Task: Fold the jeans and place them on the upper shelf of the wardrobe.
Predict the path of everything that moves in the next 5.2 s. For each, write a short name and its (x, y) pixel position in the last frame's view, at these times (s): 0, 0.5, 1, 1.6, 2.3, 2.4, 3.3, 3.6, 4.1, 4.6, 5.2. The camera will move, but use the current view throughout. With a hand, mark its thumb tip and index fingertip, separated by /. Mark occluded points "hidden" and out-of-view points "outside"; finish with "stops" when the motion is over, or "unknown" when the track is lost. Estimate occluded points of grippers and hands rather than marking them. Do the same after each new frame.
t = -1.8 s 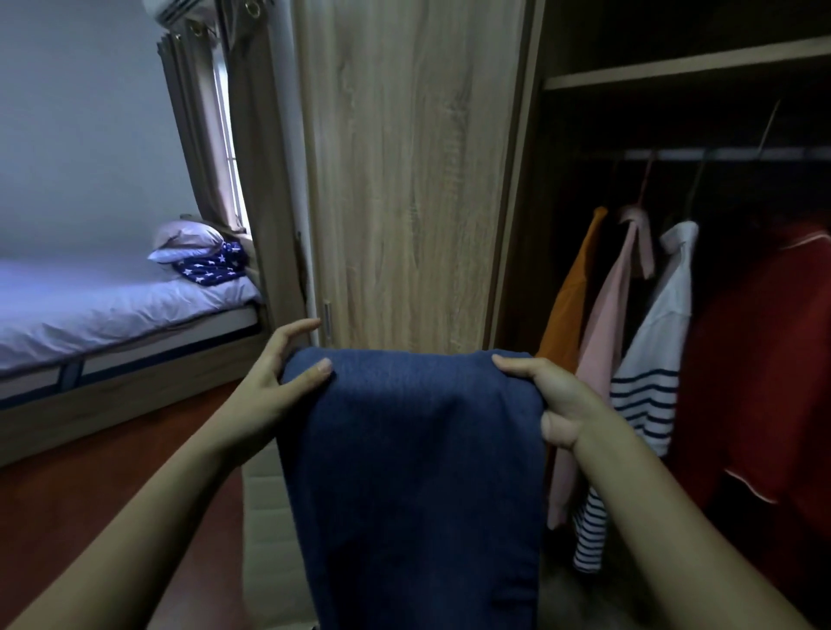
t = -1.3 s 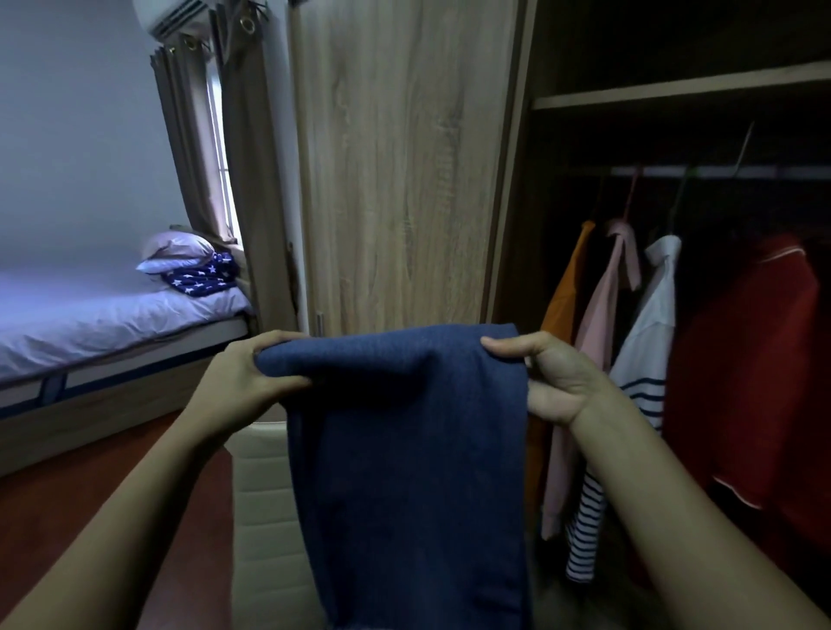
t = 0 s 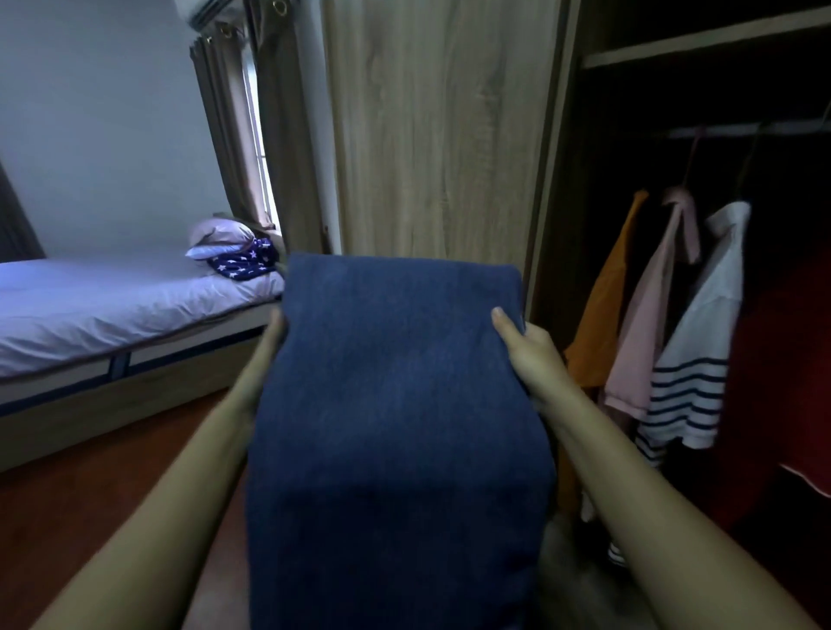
blue jeans: (400, 435) (407, 447) (415, 461) (437, 397) (460, 392) (490, 375) outside outside outside outside outside

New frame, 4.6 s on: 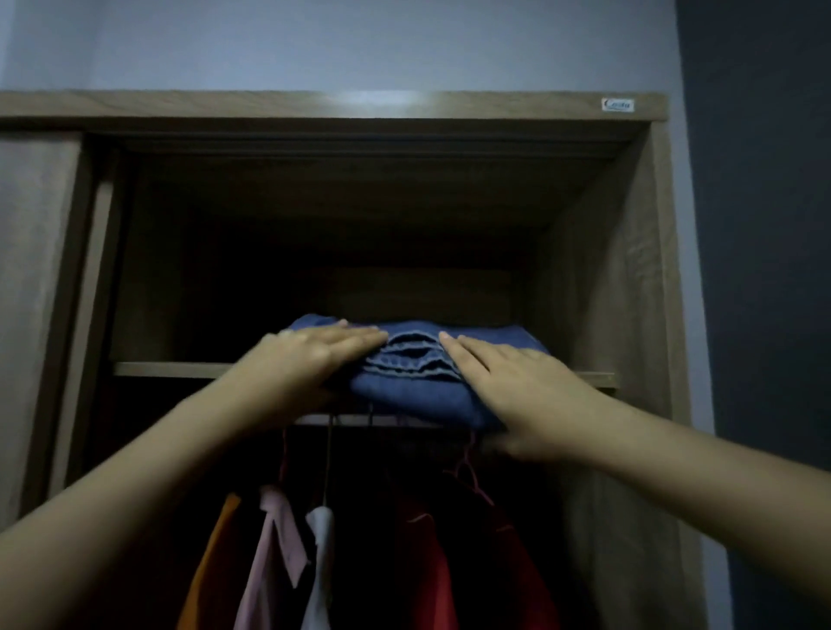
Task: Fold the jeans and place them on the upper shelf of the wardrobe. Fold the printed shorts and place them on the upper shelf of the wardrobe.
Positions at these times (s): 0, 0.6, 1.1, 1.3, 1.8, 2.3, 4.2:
blue jeans: (422, 370) (481, 347) (460, 348) (479, 355) hidden hidden hidden
left hand: (338, 391)/(378, 333) (428, 357)/(452, 322) (412, 356)/(400, 304) (324, 495)/(324, 417) unknown
right hand: (466, 435)/(438, 329) (557, 362)/(506, 312) (522, 376)/(494, 302) (442, 493)/(417, 426) outside unknown

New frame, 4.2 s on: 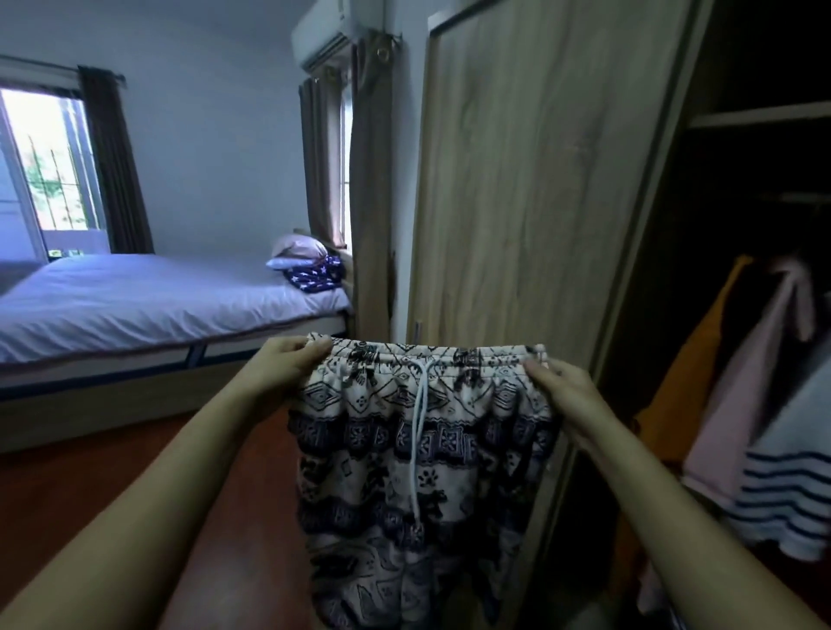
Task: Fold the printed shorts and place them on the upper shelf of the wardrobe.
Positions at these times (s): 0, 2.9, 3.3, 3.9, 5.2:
elephant-print shorts: (418, 474) hidden outside outside outside

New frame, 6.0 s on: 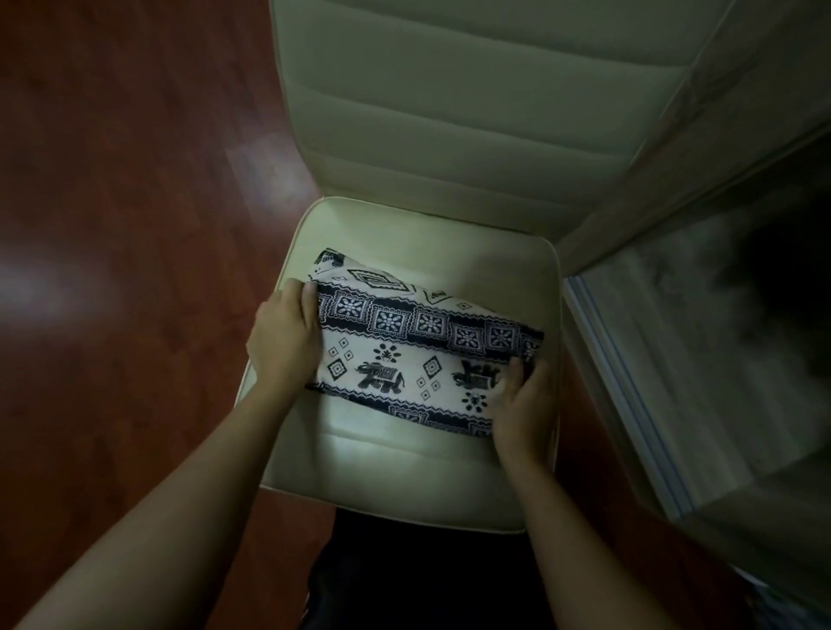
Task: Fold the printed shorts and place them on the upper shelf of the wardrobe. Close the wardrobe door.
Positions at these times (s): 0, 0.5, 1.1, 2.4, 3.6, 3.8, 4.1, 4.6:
left hand: (310, 281)/(302, 298) (346, 343)/(325, 337) unknown
right hand: (518, 355)/(522, 363) (446, 381)/(502, 384) unknown

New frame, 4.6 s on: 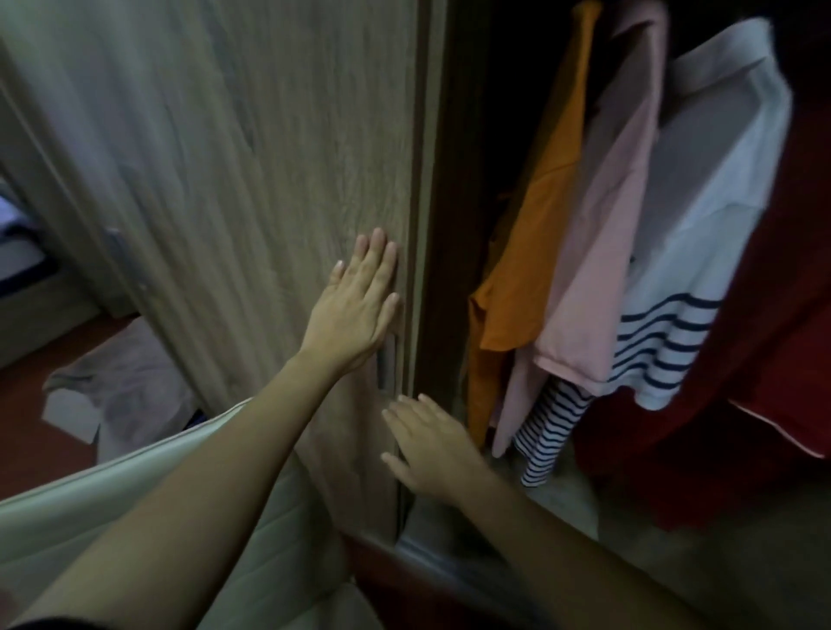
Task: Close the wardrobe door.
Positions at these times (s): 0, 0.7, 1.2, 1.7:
wooden sliding wardrobe door: (247, 195) (267, 221) (412, 237) (657, 276)
left hand: (391, 291)/(384, 242) (386, 295)/(391, 245) (500, 351)/(540, 315) (734, 433)/(815, 407)
right hand: (383, 451)/(386, 406) (390, 404)/(369, 373) (497, 447)/(479, 419) (690, 545)/(661, 488)

